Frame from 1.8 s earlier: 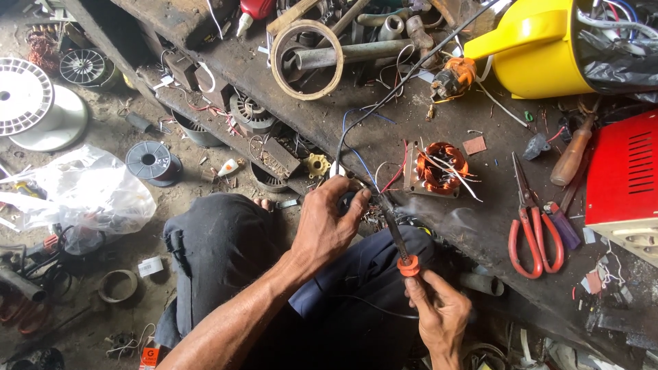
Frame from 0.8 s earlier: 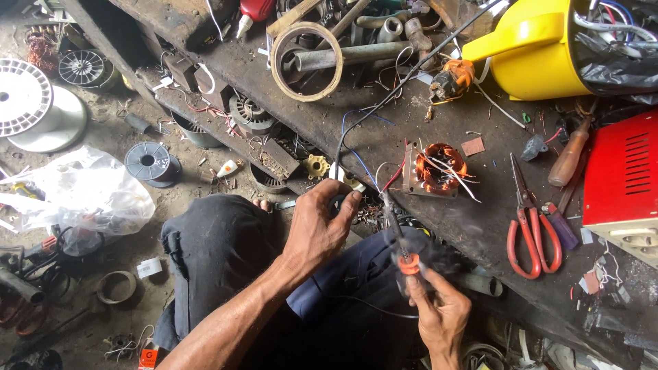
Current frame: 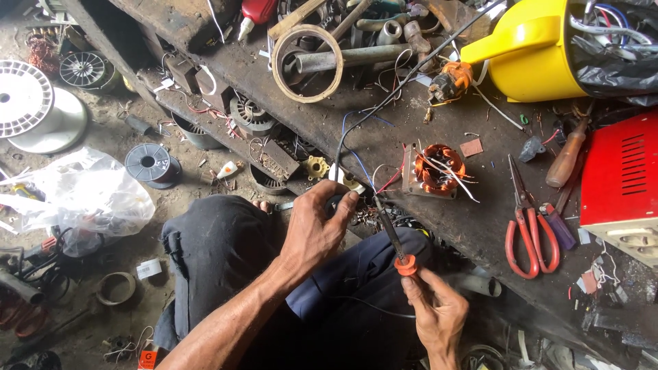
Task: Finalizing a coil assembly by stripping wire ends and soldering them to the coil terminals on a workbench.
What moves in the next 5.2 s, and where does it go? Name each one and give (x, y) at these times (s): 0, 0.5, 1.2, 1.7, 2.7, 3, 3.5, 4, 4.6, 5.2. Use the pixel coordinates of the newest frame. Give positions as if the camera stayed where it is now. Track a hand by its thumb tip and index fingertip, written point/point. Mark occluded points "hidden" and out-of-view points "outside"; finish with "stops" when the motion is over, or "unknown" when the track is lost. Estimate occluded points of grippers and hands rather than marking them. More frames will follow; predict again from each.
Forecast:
orange-handled soldering iron: (405, 264) (418, 284) (484, 288) (493, 276) (481, 277) (478, 278) (479, 281) stops
small blue solder wire spool: (333, 206) hidden hidden (430, 216) (432, 218) (432, 220) (431, 221) stops
left hand: (353, 193)/(350, 206) (346, 232)/(354, 234) (450, 272)/(425, 279) (458, 212)/(452, 208) (463, 205)/(456, 199) (463, 206)/(456, 200) (463, 209)/(457, 202) (462, 209)/(455, 204) (460, 211)/(454, 206) (460, 214)/(451, 210)
right hand: (406, 280)/(411, 264) (412, 303)/(418, 281) (474, 307)/(474, 288) (500, 293)/(486, 275) (493, 295)/(473, 279) (491, 296)/(471, 277) (490, 299)/(469, 285) (489, 299)/(468, 288) stops

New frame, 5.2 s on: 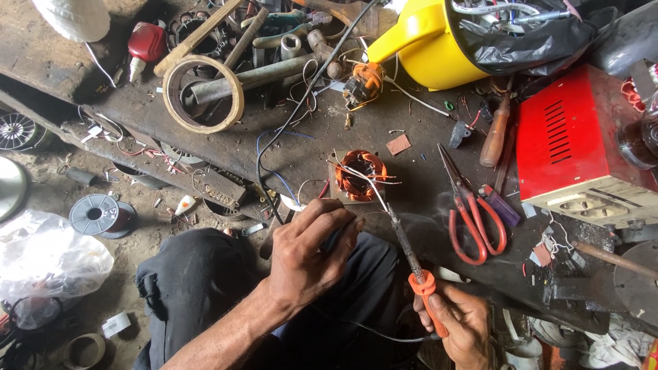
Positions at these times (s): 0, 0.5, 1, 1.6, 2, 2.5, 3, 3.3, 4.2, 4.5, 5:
orange-handled soldering iron: (422, 280) (421, 280) (421, 280) (420, 280) (420, 281) (421, 281) (420, 283) (440, 287) (435, 264) (423, 260) (424, 258)
small blue solder wire spool: (331, 239) (331, 240) (334, 242) (337, 242) (335, 241) (331, 238) (328, 236) (318, 232) (312, 184) (338, 193) (346, 200)
left hand: (361, 222)/(353, 220) (359, 221)/(353, 219) (362, 220)/(355, 221) (365, 222)/(359, 221) (361, 221)/(357, 220) (361, 219)/(354, 215) (358, 219)/(352, 217) (349, 214)/(346, 213) (338, 167)/(333, 179) (364, 176)/(357, 176) (373, 186)/(368, 178)
right hand: (434, 295)/(414, 288) (434, 297)/(415, 285) (433, 296)/(414, 287) (432, 296)/(413, 288) (433, 297)/(413, 286) (434, 297)/(414, 287) (433, 300)/(413, 291) (448, 304)/(435, 287) (440, 282)/(427, 266) (431, 274)/(412, 272) (436, 275)/(416, 264)

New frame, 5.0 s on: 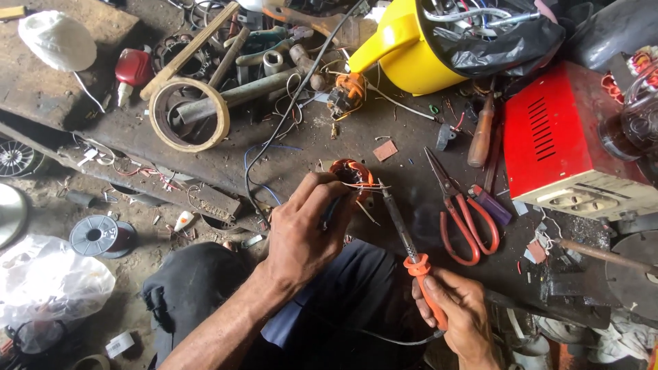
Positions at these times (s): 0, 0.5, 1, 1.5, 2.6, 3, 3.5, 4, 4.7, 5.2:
orange-handled soldering iron: (416, 263) (423, 269) (424, 273) (425, 276) stops
small blue solder wire spool: (329, 212) (334, 214) (336, 216) (336, 221) (337, 224) (339, 225) (346, 226) (347, 226) stops
left hand: (355, 197)/(349, 189) (359, 199)/(354, 192) (361, 201)/(357, 193) (355, 202)/(357, 197) (359, 207)/(359, 201) (358, 207)/(360, 201) (367, 208)/(367, 200) (368, 208)/(369, 199) stops
right hand: (428, 280)/(409, 270) (434, 286)/(416, 268) (435, 291)/(414, 273) stops

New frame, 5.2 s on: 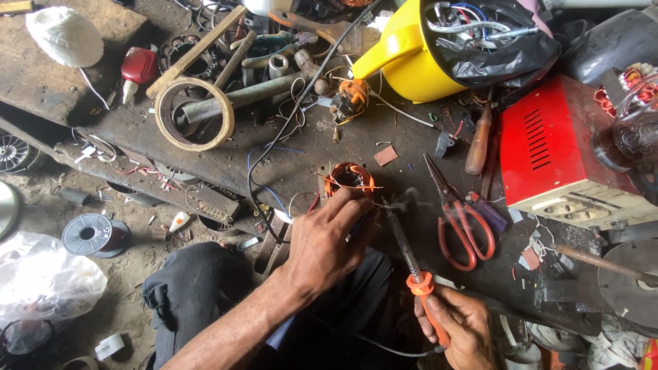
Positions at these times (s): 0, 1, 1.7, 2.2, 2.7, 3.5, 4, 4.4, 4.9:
orange-handled soldering iron: (419, 282) (439, 287) (429, 271) (426, 272) (423, 270) (418, 266) (419, 270) (421, 276) (419, 275)
small blue solder wire spool: (354, 228) (325, 251) (383, 309) (383, 306) (313, 247) (317, 229) (321, 217) stops
left hand: (374, 213)/(373, 204) (337, 258)/(346, 262) (396, 311)/(391, 306) (394, 312)/(388, 300) (338, 233)/(333, 245) (364, 230)/(374, 216) (338, 200)/(335, 206) (349, 202)/(347, 197) (348, 198)/(345, 195)
right hand: (430, 298)/(408, 286) (445, 305)/(431, 285) (411, 299)/(415, 270) (405, 303)/(414, 270) (427, 292)/(420, 276) (431, 280)/(413, 280) (436, 283)/(412, 277) (438, 290)/(415, 283) (437, 289)/(412, 283)

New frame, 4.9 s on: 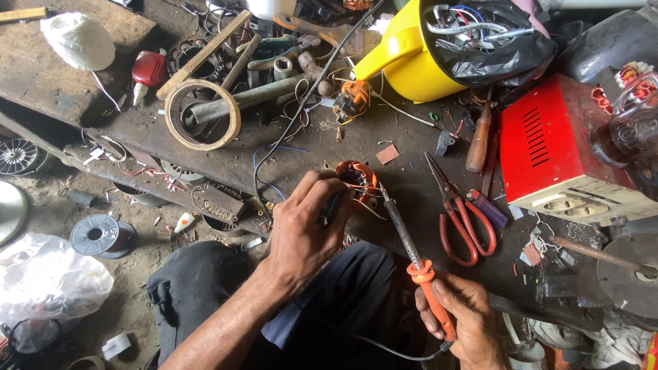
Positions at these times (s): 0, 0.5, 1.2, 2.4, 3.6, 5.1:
small blue solder wire spool: (328, 210) (328, 209) (328, 209) (331, 211) (334, 211) (341, 214)
left hand: (350, 192)/(347, 190) (349, 191)/(346, 190) (348, 192)/(346, 189) (352, 195)/(348, 191) (355, 197)/(351, 193) (365, 199)/(359, 195)

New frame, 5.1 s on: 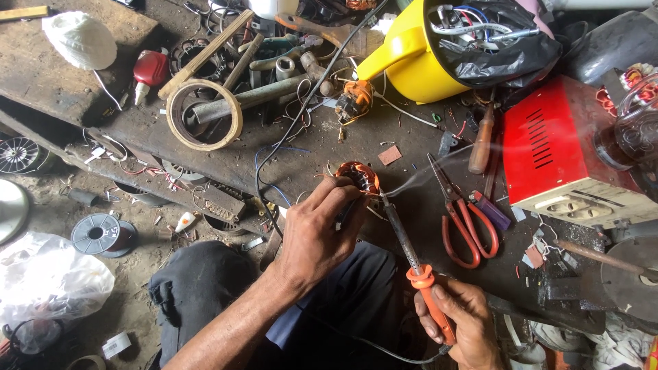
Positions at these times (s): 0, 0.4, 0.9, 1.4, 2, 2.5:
orange-handled soldering iron: (419, 274) (419, 274) (420, 274) (419, 275) (432, 272) (389, 304)
small blue solder wire spool: (343, 215) (343, 215) (335, 211) (333, 213) (304, 208) (129, 195)
left hand: (368, 200)/(362, 196) (367, 200)/(363, 197) (360, 197)/(355, 194) (360, 198)/(354, 194) (326, 193)/(325, 191) (141, 164)/(149, 178)
right hand: (438, 289)/(414, 280) (439, 288)/(414, 279) (439, 288)/(414, 280) (438, 289)/(414, 281) (446, 288)/(425, 285) (406, 318)/(382, 308)

